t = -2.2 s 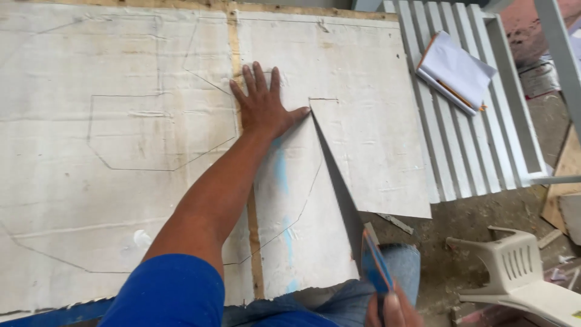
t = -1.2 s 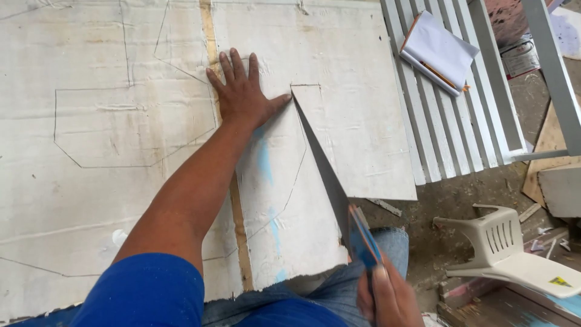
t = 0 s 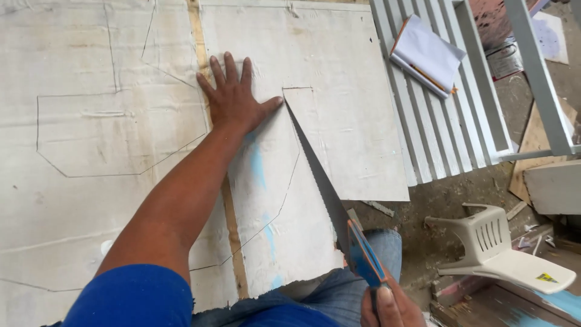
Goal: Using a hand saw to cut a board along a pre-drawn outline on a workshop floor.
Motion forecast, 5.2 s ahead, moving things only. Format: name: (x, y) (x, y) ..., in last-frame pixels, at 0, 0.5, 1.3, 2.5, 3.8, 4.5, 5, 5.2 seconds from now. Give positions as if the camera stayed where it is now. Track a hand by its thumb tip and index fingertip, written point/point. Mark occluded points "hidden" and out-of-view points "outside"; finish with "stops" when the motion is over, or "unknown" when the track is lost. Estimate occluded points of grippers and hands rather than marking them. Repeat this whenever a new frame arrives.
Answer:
hand saw with blue and black handle: (340, 218) (337, 199) (345, 216) (351, 214) (336, 207) (332, 208) stops
left hand: (285, 102)/(248, 61) (286, 101)/(248, 61) (287, 104)/(250, 62) (287, 104)/(250, 63) (285, 94)/(249, 61) (286, 94)/(248, 60) (285, 93)/(248, 60) (282, 90)/(249, 59)
right hand: (386, 282)/(365, 257) (374, 260)/(353, 240) (387, 277)/(359, 268) (389, 284)/(389, 268) (360, 292)/(373, 245) (350, 294)/(362, 248) (350, 291)/(364, 247) (351, 287)/(366, 245)

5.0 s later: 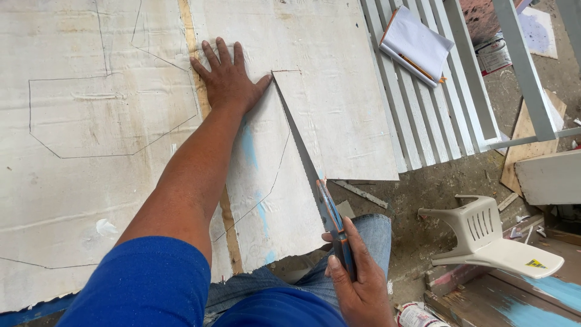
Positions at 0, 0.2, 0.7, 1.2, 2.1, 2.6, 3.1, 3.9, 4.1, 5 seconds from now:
hand saw with blue and black handle: (315, 182) (315, 181) (315, 181) (317, 180) (321, 183) (318, 182) (331, 187) (335, 178) (343, 173) (346, 167)
left hand: (272, 75)/(234, 43) (268, 72)/(235, 43) (254, 60)/(236, 44) (254, 56)/(236, 45) (270, 74)/(234, 41) (271, 77)/(244, 44) (271, 80)/(248, 47) stops
right hand: (334, 260)/(347, 218) (335, 256)/(350, 217) (334, 257)/(348, 215) (339, 254)/(353, 212) (337, 243)/(343, 205) (337, 246)/(341, 213) (354, 247)/(356, 209) (368, 236)/(369, 193) (366, 233)/(365, 188) (376, 218)/(374, 175)

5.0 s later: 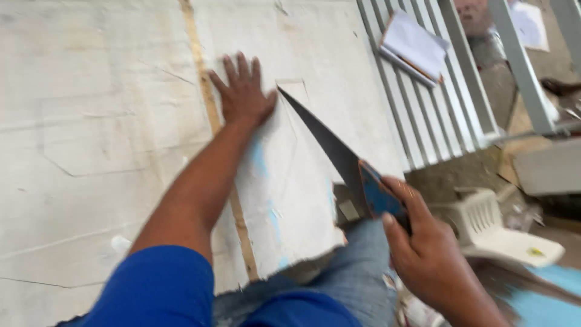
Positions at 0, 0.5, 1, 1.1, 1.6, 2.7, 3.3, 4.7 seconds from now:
hand saw with blue and black handle: (352, 173) (354, 182) (350, 169) (347, 167) (343, 172) (328, 174) (342, 175) (351, 175)
right hand: (384, 222)/(379, 179) (386, 234)/(380, 189) (387, 219)/(380, 176) (385, 224)/(379, 182) (382, 227)/(379, 184) (358, 229)/(351, 187) (381, 221)/(369, 179) (395, 207)/(381, 166)

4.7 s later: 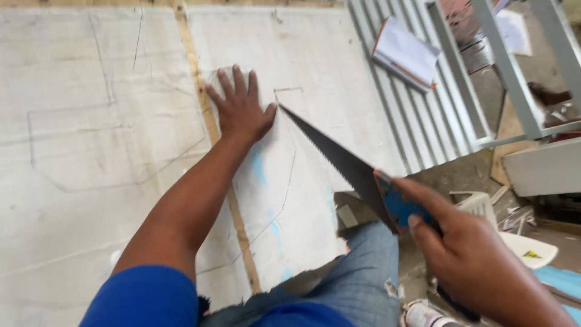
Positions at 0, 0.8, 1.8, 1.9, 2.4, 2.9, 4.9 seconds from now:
hand saw with blue and black handle: (365, 182) (370, 177) (361, 168) (353, 176) (356, 188) (366, 179) (337, 190)
left hand: (280, 103)/(257, 71) (279, 109)/(256, 75) (276, 107)/(256, 75) (274, 107)/(257, 76) (276, 111)/(259, 78) (278, 115)/(261, 82) unknown
right hand: (411, 214)/(395, 173) (410, 203)/(388, 164) (405, 205)/(384, 164) (400, 212)/(382, 173) (406, 219)/(387, 178) (416, 202)/(396, 164) (364, 242)/(372, 250)

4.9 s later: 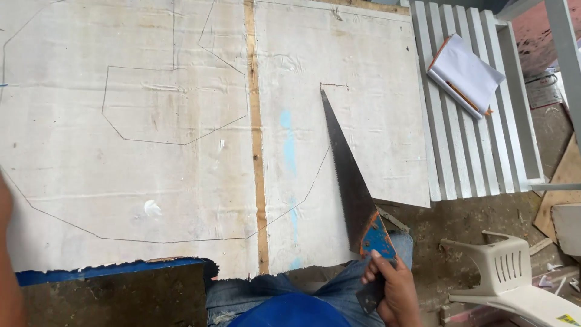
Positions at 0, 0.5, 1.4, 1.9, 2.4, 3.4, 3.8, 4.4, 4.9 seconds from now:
hand saw with blue and black handle: (356, 195) (349, 187) (363, 209) (405, 187) (340, 189) stops
large white board with drawn outline: hidden hidden (197, 126) (201, 126) (203, 129) (228, 143) (228, 142) (233, 147) (235, 146)
right hand: (373, 254)/(380, 264) (364, 228)/(367, 228) (368, 238)/(368, 219) (379, 217)/(380, 203) (343, 215)/(342, 203) (413, 204)/(417, 198) (382, 193)/(382, 191) (357, 211)/(358, 200) (345, 212)/(343, 205)

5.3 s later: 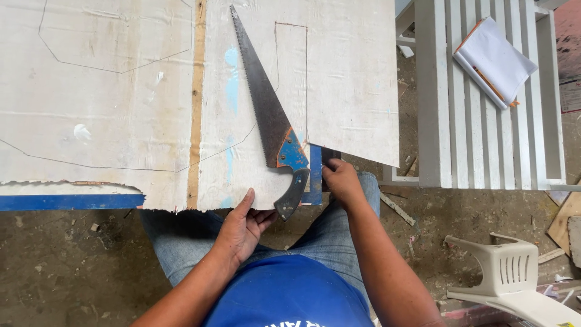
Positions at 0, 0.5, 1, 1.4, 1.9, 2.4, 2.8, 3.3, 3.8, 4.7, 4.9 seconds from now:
hand saw with blue and black handle: (272, 122) (272, 122) (272, 122) (272, 122) (272, 122) (272, 122) (272, 122) (272, 122) (315, 112) (445, 78) (442, 78)
large white board with drawn outline: (177, 74) (176, 76) (176, 74) (175, 63) (175, 63) (170, 65) (171, 68) (177, 67) (174, 70) (178, 60) (184, 64)
left hand: (252, 186)/(256, 205) (188, 189)/(201, 203) (187, 192)/(200, 188) (185, 189)/(199, 184) (182, 189)/(195, 183) (177, 192)/(191, 185) (184, 192)/(198, 186) (199, 195)/(213, 201) (256, 140)/(246, 110) (2, 150)/outside (119, 124)/(69, 84)
right hand: (321, 169)/(319, 166) (325, 156)/(319, 164) (327, 148)/(322, 165) (325, 148)/(334, 166) (310, 156)/(318, 170) (318, 160)/(324, 172) (335, 159)/(331, 175) (309, 163)/(326, 146) (348, 167)/(349, 153) (443, 126)/(457, 124) (444, 127)/(457, 122)

